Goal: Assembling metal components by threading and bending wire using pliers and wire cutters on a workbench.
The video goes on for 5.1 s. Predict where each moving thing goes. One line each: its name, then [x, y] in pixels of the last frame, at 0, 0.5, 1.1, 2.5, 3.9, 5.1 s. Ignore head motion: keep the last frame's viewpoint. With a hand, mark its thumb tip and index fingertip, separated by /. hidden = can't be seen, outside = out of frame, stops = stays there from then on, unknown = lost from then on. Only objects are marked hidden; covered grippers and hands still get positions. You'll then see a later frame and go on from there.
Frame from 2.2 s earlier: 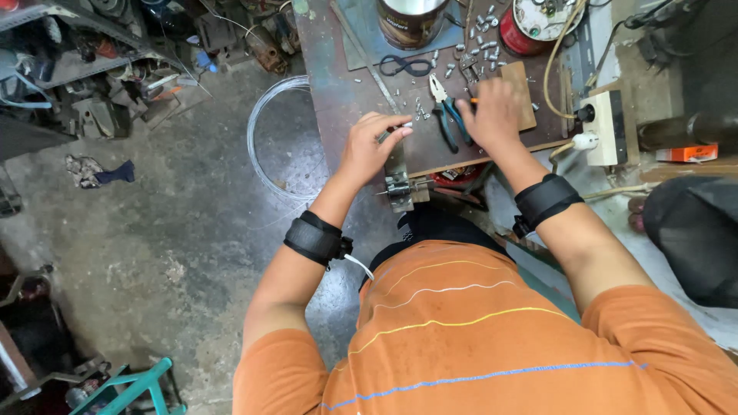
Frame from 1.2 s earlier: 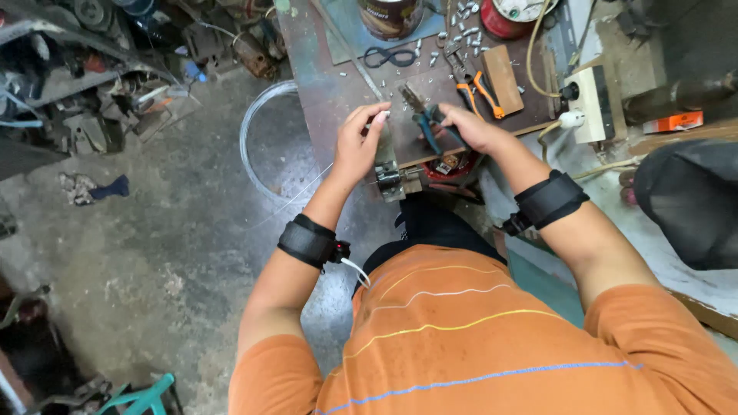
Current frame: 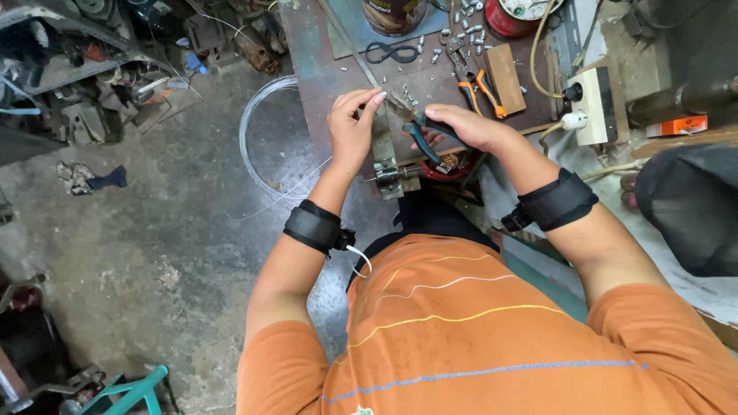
small coiled wire piece: [383, 93] [379, 97] [389, 99] [392, 102] [397, 108] [399, 107]
left hand: [381, 98]/[378, 90] [378, 97]/[374, 102] [387, 103]/[383, 97] [390, 107]/[392, 96] [394, 111]/[398, 104] [396, 111]/[400, 103]
right hand: [428, 110]/[411, 129] [425, 109]/[411, 127] [424, 109]/[412, 126] [430, 114]/[412, 139] [427, 150]/[415, 143] [417, 144]/[410, 137]

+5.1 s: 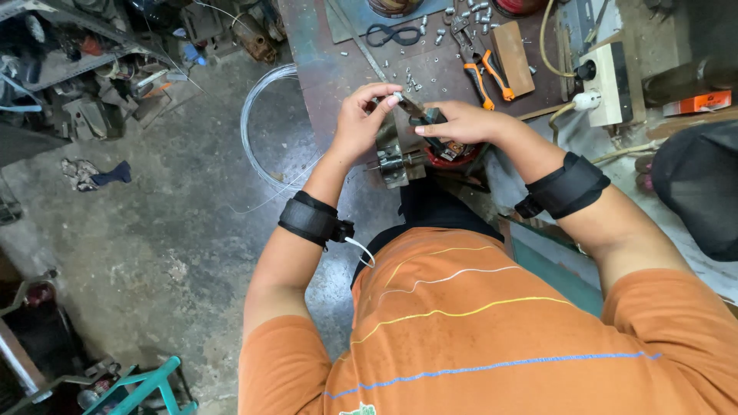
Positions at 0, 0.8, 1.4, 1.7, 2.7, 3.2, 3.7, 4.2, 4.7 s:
teal-handled pliers: [426, 118] [424, 119] [422, 119] [420, 115] [421, 118] [427, 116] [431, 86] [428, 79] [427, 74]
long thin wire strand: [303, 173] [308, 167] [305, 170] [304, 168] [307, 168] [311, 159] [314, 164] [313, 162] [315, 156]
left hand: [395, 99]/[399, 90] [395, 102]/[399, 92] [395, 99]/[398, 88] [385, 89]/[391, 77] [398, 105]/[394, 83] [403, 103]/[395, 72] [420, 119]/[408, 71] [414, 106]/[398, 76] [414, 101]/[398, 73]
right hand: [417, 133]/[410, 125] [417, 133]/[419, 143] [417, 132]/[411, 134] [414, 132]/[398, 122] [415, 132]/[408, 131] [422, 134]/[414, 121] [442, 93]/[432, 59] [440, 55]/[431, 40] [439, 70]/[433, 42]

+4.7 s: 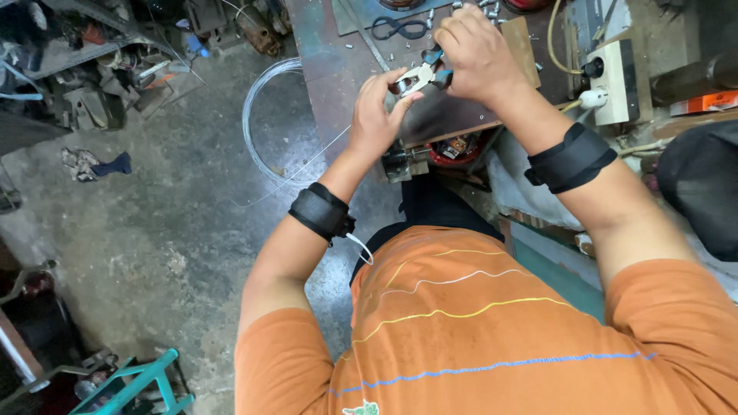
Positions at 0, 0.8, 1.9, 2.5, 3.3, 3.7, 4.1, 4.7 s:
teal-handled pliers: [435, 70] [439, 71] [441, 126] [420, 69] stops
long thin wire strand: [321, 152] [319, 156] [306, 191] hidden hidden hidden [363, 127] [363, 123]
metal winding crank: [414, 157] [414, 157] [414, 157] [414, 157] [414, 157] [414, 157] [402, 139] [381, 97]
left hand: [420, 99]/[405, 69] [416, 99]/[400, 69] [398, 108]/[401, 94] [400, 84]/[397, 72] [399, 118]/[375, 122] [384, 117]/[377, 124] [364, 129]/[361, 134] [363, 124]/[363, 134]
right hand: [445, 67]/[441, 39] [465, 57]/[450, 17] [446, 143]/[448, 107] [415, 71]/[408, 65] outside [424, 70]/[423, 63] [425, 142]/[424, 133] [405, 85]/[412, 84]

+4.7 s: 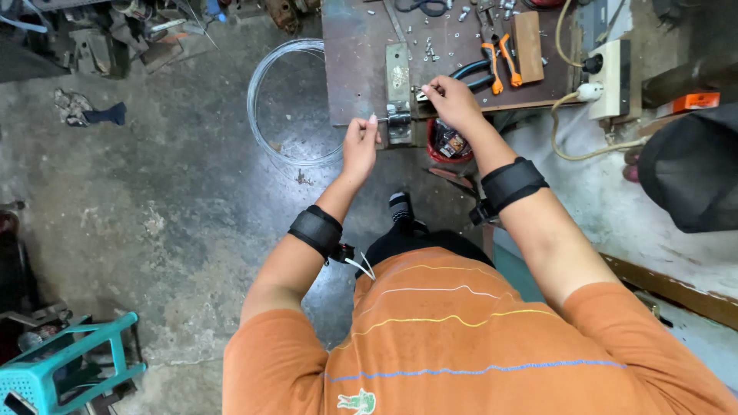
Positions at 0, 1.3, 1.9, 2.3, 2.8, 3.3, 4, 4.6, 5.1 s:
long thin wire strand: [376, 119] [380, 111] [379, 108] stops
metal winding crank: [420, 98] [413, 88] [413, 103] [413, 124] [413, 117] [415, 104] [411, 89] [413, 119] [414, 99]
left hand: [375, 120]/[373, 129] [388, 115]/[389, 117] [386, 111]/[387, 111] stops
right hand: [424, 87]/[431, 88] [425, 74]/[427, 71] [423, 87]/[427, 85] [425, 127]/[429, 128] [439, 114]/[432, 111] [425, 94]/[426, 86] [427, 66]/[426, 57] [443, 108]/[435, 98] [430, 97]/[426, 93]

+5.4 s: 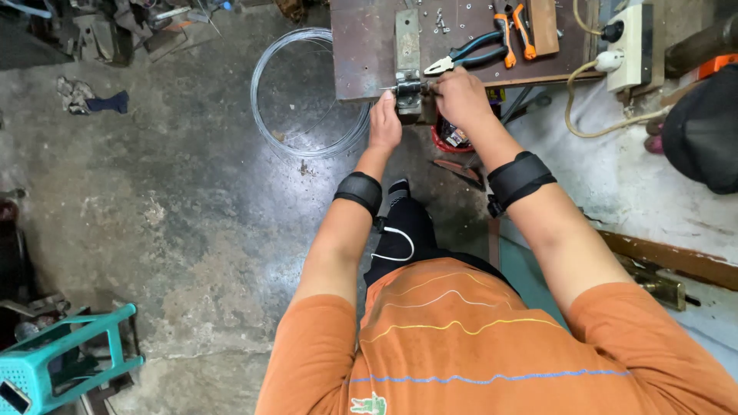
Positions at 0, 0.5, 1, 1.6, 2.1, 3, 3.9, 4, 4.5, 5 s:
metal winding crank: [429, 86] [422, 99] [427, 69] [430, 98] [429, 118] [435, 108] [435, 74] [431, 74] [436, 83] [430, 114]
right hand: [439, 96]/[435, 91] [432, 123]/[431, 115] [440, 49]/[437, 40] [450, 111]/[441, 105] [439, 136]/[439, 129] [457, 122]/[446, 115] [452, 67]/[443, 57] [442, 63]/[444, 58] [452, 85]/[448, 77] [439, 126]/[438, 116]

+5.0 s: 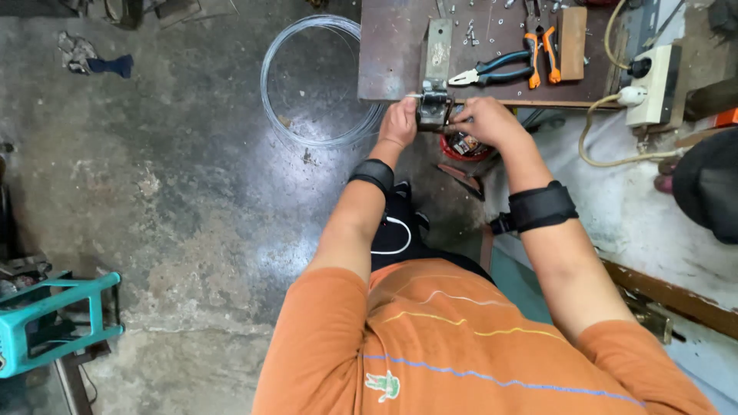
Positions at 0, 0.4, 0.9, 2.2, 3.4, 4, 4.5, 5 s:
metal winding crank: [447, 115] [452, 115] [458, 113] [447, 111] [452, 91] [450, 105] [443, 126] [452, 81]
left hand: [411, 97]/[416, 94] [412, 109]/[414, 100] [416, 114]/[420, 108] [405, 103]/[408, 96] stops
right hand: [455, 128]/[455, 118] [459, 126]/[458, 114] [462, 130]/[459, 120] [455, 128]/[449, 114] [471, 90]/[465, 80] [470, 116]/[462, 106] [458, 149]/[453, 135] [467, 79]/[461, 66]

